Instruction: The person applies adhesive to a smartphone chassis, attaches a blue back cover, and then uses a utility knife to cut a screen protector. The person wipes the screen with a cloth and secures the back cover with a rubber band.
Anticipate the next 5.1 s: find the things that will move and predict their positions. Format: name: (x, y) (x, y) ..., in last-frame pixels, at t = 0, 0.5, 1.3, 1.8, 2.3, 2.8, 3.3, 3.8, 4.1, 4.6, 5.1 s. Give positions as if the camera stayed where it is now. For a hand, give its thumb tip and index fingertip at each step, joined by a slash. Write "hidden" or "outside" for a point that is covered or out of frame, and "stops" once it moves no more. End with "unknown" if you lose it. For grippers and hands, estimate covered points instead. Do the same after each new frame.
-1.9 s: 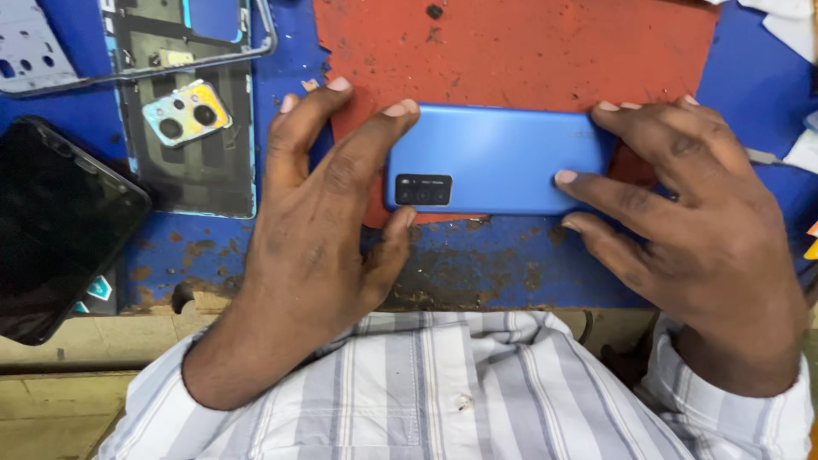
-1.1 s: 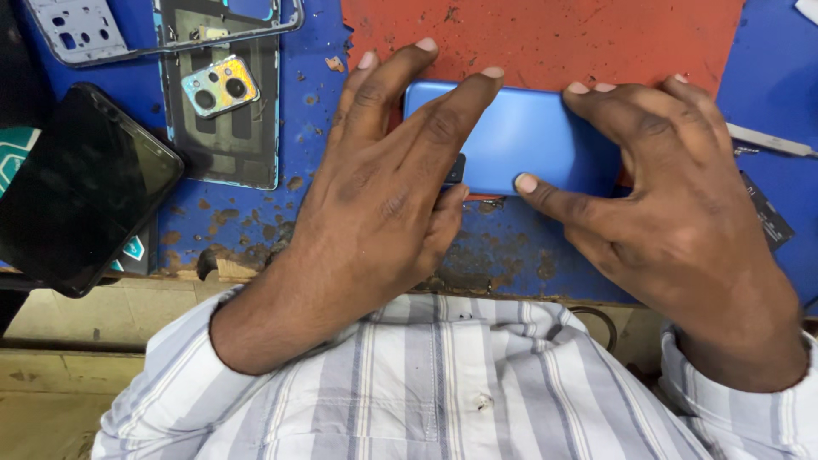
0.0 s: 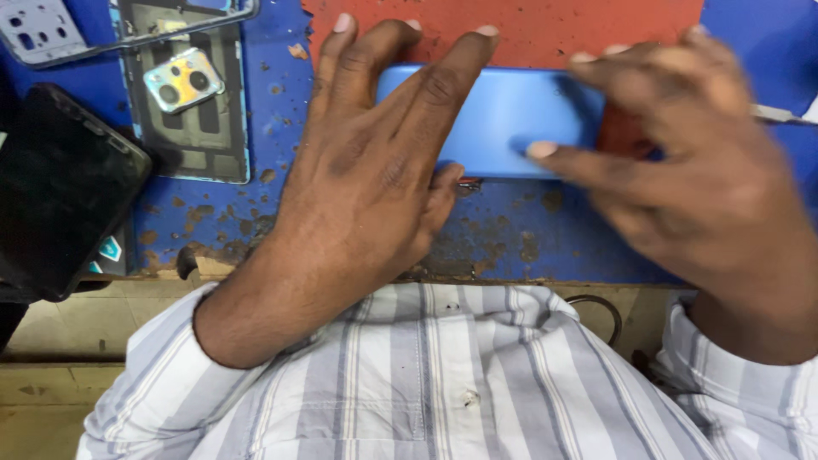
blue smartphone: (492, 123) (474, 124) (485, 123) (493, 123) (507, 111) (525, 102) (557, 93) (499, 148) (492, 146) (514, 139) (514, 134)
phone display panel with orange backing: hidden hidden hidden hidden hidden hidden hidden (498, 152) (492, 150) (514, 143) (514, 138)
left hand: (453, 167)/(484, 29) (436, 165)/(464, 46) (460, 174)/(500, 45) (460, 173)/(500, 32) (464, 153)/(501, 81) (482, 119)/(504, 67) unknown
right hand: (600, 180)/(554, 155) (576, 182)/(588, 136) (539, 187)/(540, 150) (537, 195)/(528, 151) (557, 137)/(553, 95) (560, 104)/(554, 77) (607, 158)/(632, 113) (550, 213)/(614, 110) (538, 204)/(578, 117) (543, 198)/(611, 100) (540, 190)/(605, 99)

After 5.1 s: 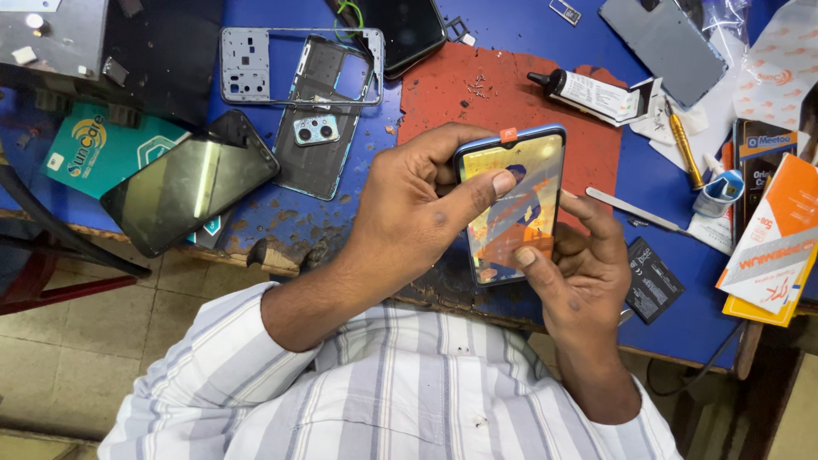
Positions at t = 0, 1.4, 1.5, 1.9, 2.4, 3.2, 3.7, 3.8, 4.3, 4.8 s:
blue smartphone: (511, 204) (523, 199) (512, 202) (498, 227) (361, 131) (373, 159) (404, 173) (397, 183) (371, 215) (376, 219)
phone display panel with orange backing: (511, 207) (532, 198) (515, 205) (498, 244) (360, 134) (365, 161) (397, 176) (390, 186) hidden hidden
SIM card tray: (565, 11) (565, 11) (565, 11) (565, 11) (564, 16) (585, 126) (525, 210) (525, 219) (491, 265) (484, 259)
left hand: (504, 182)/(510, 145) (531, 190)/(529, 90) (506, 205)/(515, 96) (462, 284)/(478, 247) (409, 194)/(395, 149) (415, 219)/(418, 185) (444, 238)/(448, 221) (435, 241)/(425, 213) (433, 251)/(408, 217) (437, 258)/(414, 220)
right hand: (524, 253)/(566, 197) (535, 248)/(543, 179) (542, 248)/(568, 169) (555, 221)/(525, 147) (578, 24)/(585, 16) (610, 131)/(615, 112) (550, 217)/(554, 192) (552, 227)/(553, 212) (514, 261)/(538, 250) (490, 272)/(527, 261)

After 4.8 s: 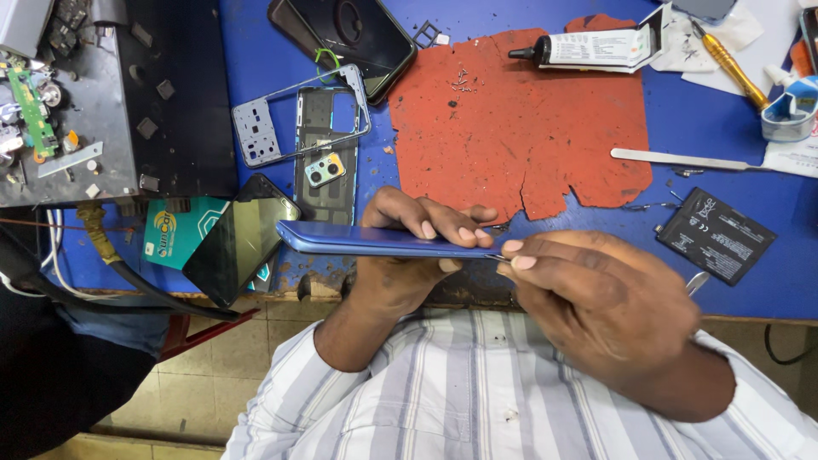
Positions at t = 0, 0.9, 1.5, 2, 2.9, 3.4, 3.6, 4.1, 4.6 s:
blue smartphone: (386, 240) (389, 238) (400, 213) (393, 200) (451, 235) (558, 158) (496, 177) (477, 191) (490, 182)
phone display panel with orange backing: hidden hidden (396, 220) (387, 205) (493, 179) (558, 164) (496, 180) (477, 194) (490, 185)
left hand: (453, 264)/(423, 232) (464, 258)/(429, 228) (454, 247)/(426, 212) (454, 240)/(433, 209) (506, 256)/(490, 228) (489, 216)/(472, 162) (446, 172)/(414, 115) (441, 169)/(431, 132) (463, 155)/(460, 115)
right hand: (507, 269)/(533, 255) (502, 254)/(516, 243) (516, 255)/(531, 230) (490, 262)/(488, 225) (490, 259)/(499, 223) (650, 167)/(699, 118) (564, 213)/(572, 140) (526, 247)/(535, 175) (536, 237)/(555, 159)

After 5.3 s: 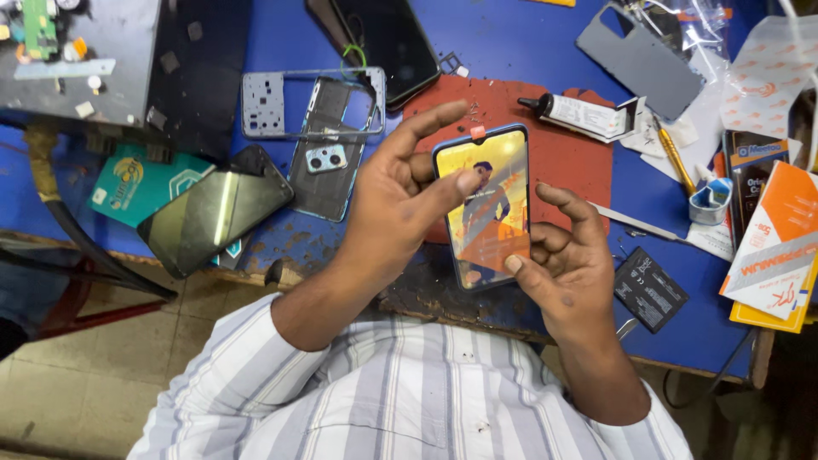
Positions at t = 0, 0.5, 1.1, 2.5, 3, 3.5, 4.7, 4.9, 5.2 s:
blue smartphone: (486, 207) (521, 218) (497, 198) (528, 193) (529, 199) (484, 204) (485, 221) stops
phone display panel with orange backing: (486, 208) (494, 204) (505, 199) (540, 208) (562, 207) (654, 229) (633, 249) (632, 251) (613, 230)
left hand: (470, 186)/(459, 115) (511, 294)/(537, 180) (499, 264)/(511, 139) (553, 279)/(538, 145) (558, 277)/(548, 150) (519, 277)/(471, 131) (435, 253)/(445, 159) (398, 217)/(403, 172) (399, 222)/(408, 209)
right hand: (512, 258)/(547, 190) (488, 293)/(515, 210) (502, 295)/(567, 234) (499, 267)/(544, 217) (527, 269)/(568, 196) (586, 270)/(669, 184) (690, 279)/(743, 240) (714, 291)/(743, 265) (578, 267)/(603, 218)

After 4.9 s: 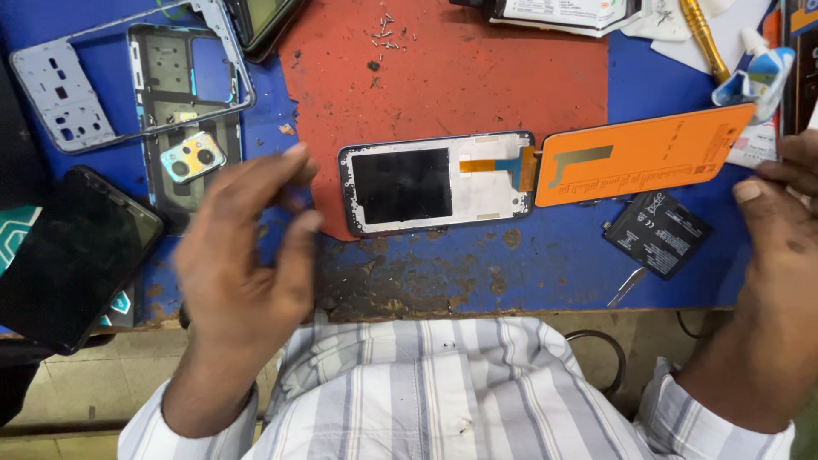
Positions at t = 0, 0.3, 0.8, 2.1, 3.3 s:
phone display panel with orange backing: (642, 156) (615, 151) stops
left hand: (317, 207)/(296, 152) (318, 216)/(324, 197) (277, 189)/(287, 174) (282, 298)/(279, 295) (211, 293)/(215, 290)
right hand: (746, 196)/(790, 159) (570, 220)/(602, 145) (620, 184)/(656, 136) (555, 317)/(551, 296) (532, 246)/(558, 162)

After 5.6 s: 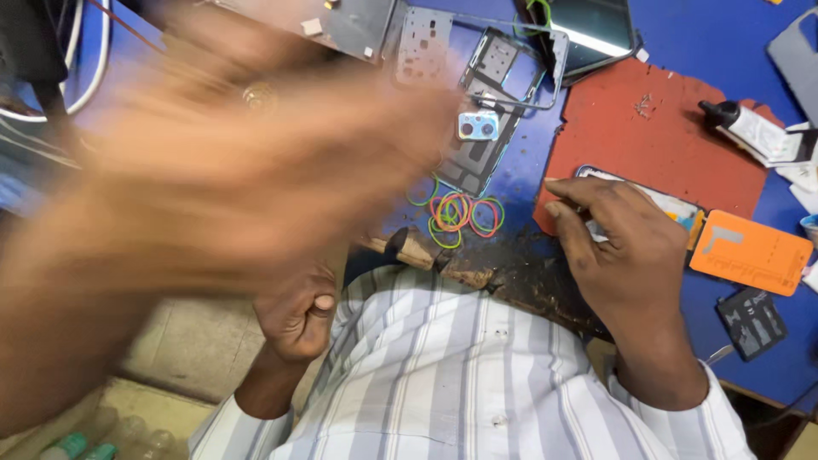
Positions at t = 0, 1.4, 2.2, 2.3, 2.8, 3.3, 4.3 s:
adhesive tube: (760, 133) (593, 269) (616, 278) (652, 268) (606, 235) (606, 238) (611, 239)
left hand: (356, 267)/(346, 251) (582, 285)/(587, 244) (560, 250)/(550, 238) (550, 225)/(537, 222) (571, 276)/(570, 263) stops
right hand: (555, 203)/(560, 184) (631, 288)/(607, 230) (616, 280)/(631, 254) (649, 254)/(670, 236) (614, 227)/(641, 212) (613, 225)/(642, 211) (620, 225)/(648, 216)

